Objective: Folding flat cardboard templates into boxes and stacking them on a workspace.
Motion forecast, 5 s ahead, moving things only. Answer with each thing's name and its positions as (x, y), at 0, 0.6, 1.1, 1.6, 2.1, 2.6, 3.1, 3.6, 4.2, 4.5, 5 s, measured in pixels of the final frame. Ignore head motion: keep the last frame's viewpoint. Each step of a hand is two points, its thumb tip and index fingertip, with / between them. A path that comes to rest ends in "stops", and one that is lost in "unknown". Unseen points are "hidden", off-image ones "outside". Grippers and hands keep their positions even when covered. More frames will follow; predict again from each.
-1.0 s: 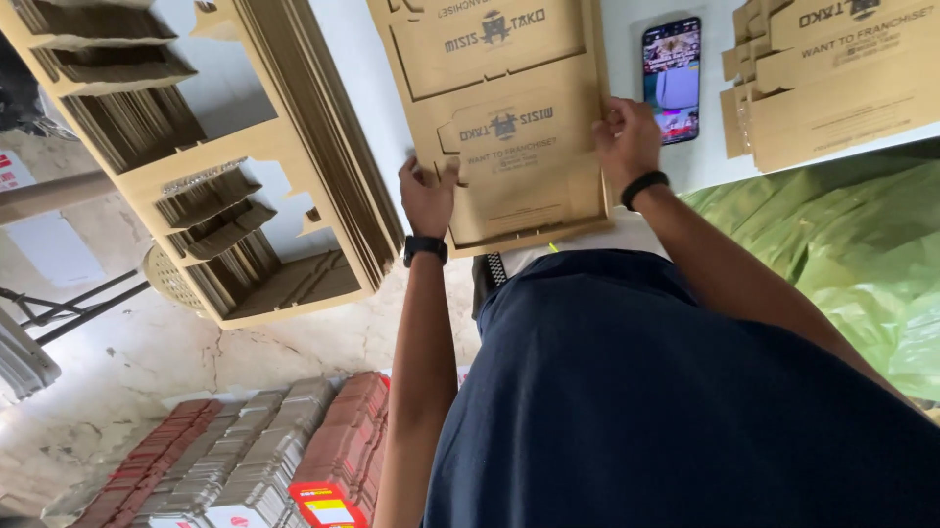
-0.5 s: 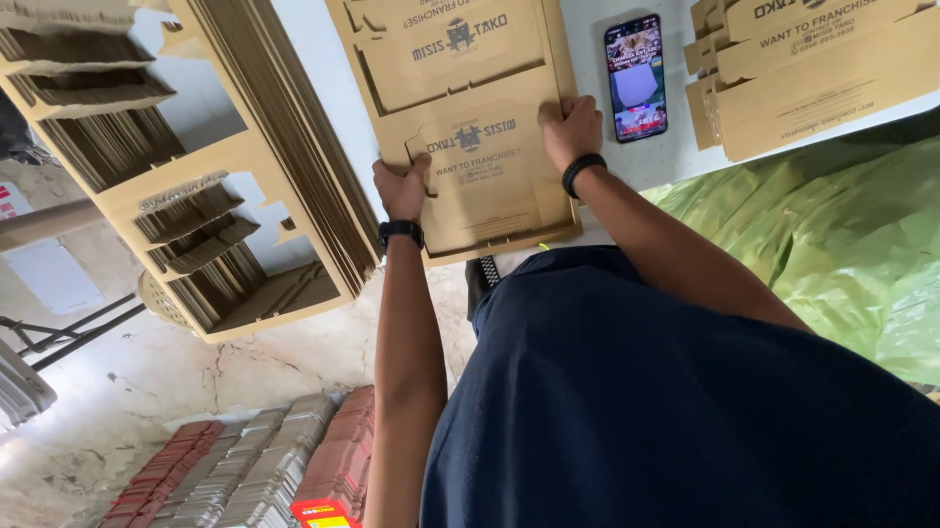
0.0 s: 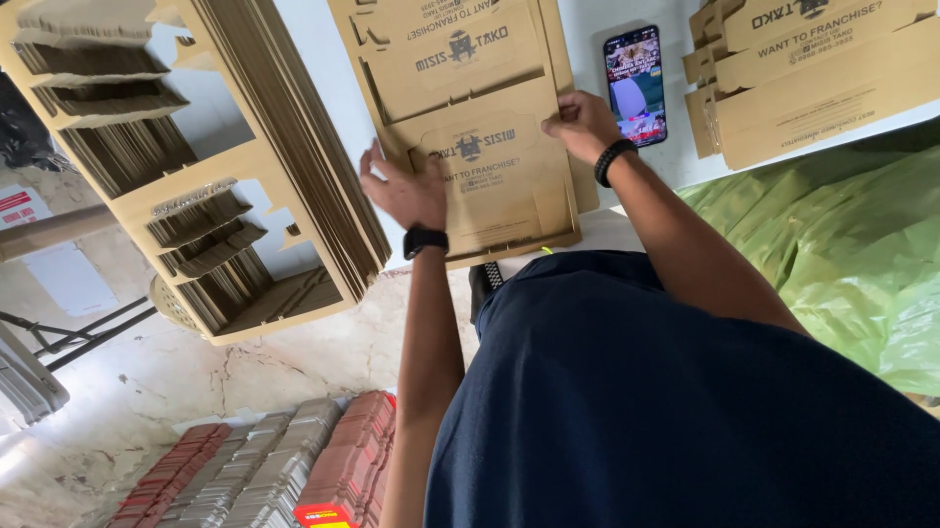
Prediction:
left hand: (440, 158)/(379, 141) (533, 133)/(436, 101) (526, 124)/(435, 100) (520, 139)/(429, 105) (545, 153)/(449, 108) (537, 145)/(442, 108) (536, 140)/(438, 107) (530, 146)/(437, 111) (496, 140)/(447, 112) (534, 151)/(451, 109) (538, 208)/(490, 116)
right hand: (542, 128)/(547, 122) (550, 121)/(551, 125) (515, 111)/(542, 112) (516, 135)/(556, 150) (553, 160)/(560, 147) (547, 169)/(555, 161) (543, 178)/(558, 170) (539, 182)/(552, 176) (531, 177)/(542, 183) (552, 211)/(571, 210) (551, 211)/(570, 218)

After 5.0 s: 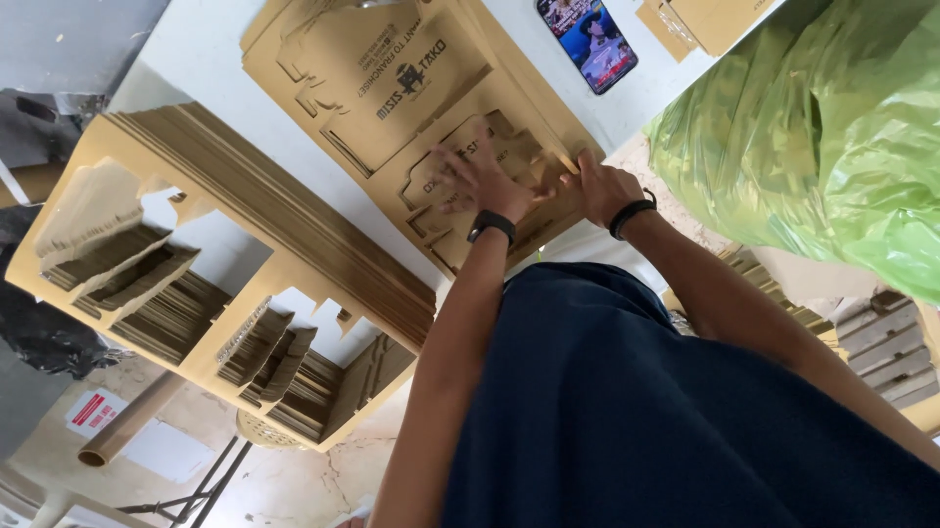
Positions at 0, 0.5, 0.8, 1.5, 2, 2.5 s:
left hand: (551, 179)/(466, 119) (545, 185)/(474, 112) (526, 161)/(461, 117) (513, 137)/(452, 114) (519, 133)/(451, 112) (503, 125)/(437, 127)
right hand: (562, 177)/(583, 174) (563, 184)/(580, 176) (537, 151)/(562, 133) (540, 123)/(546, 142) (538, 122)/(556, 146) (517, 122)/(534, 125)

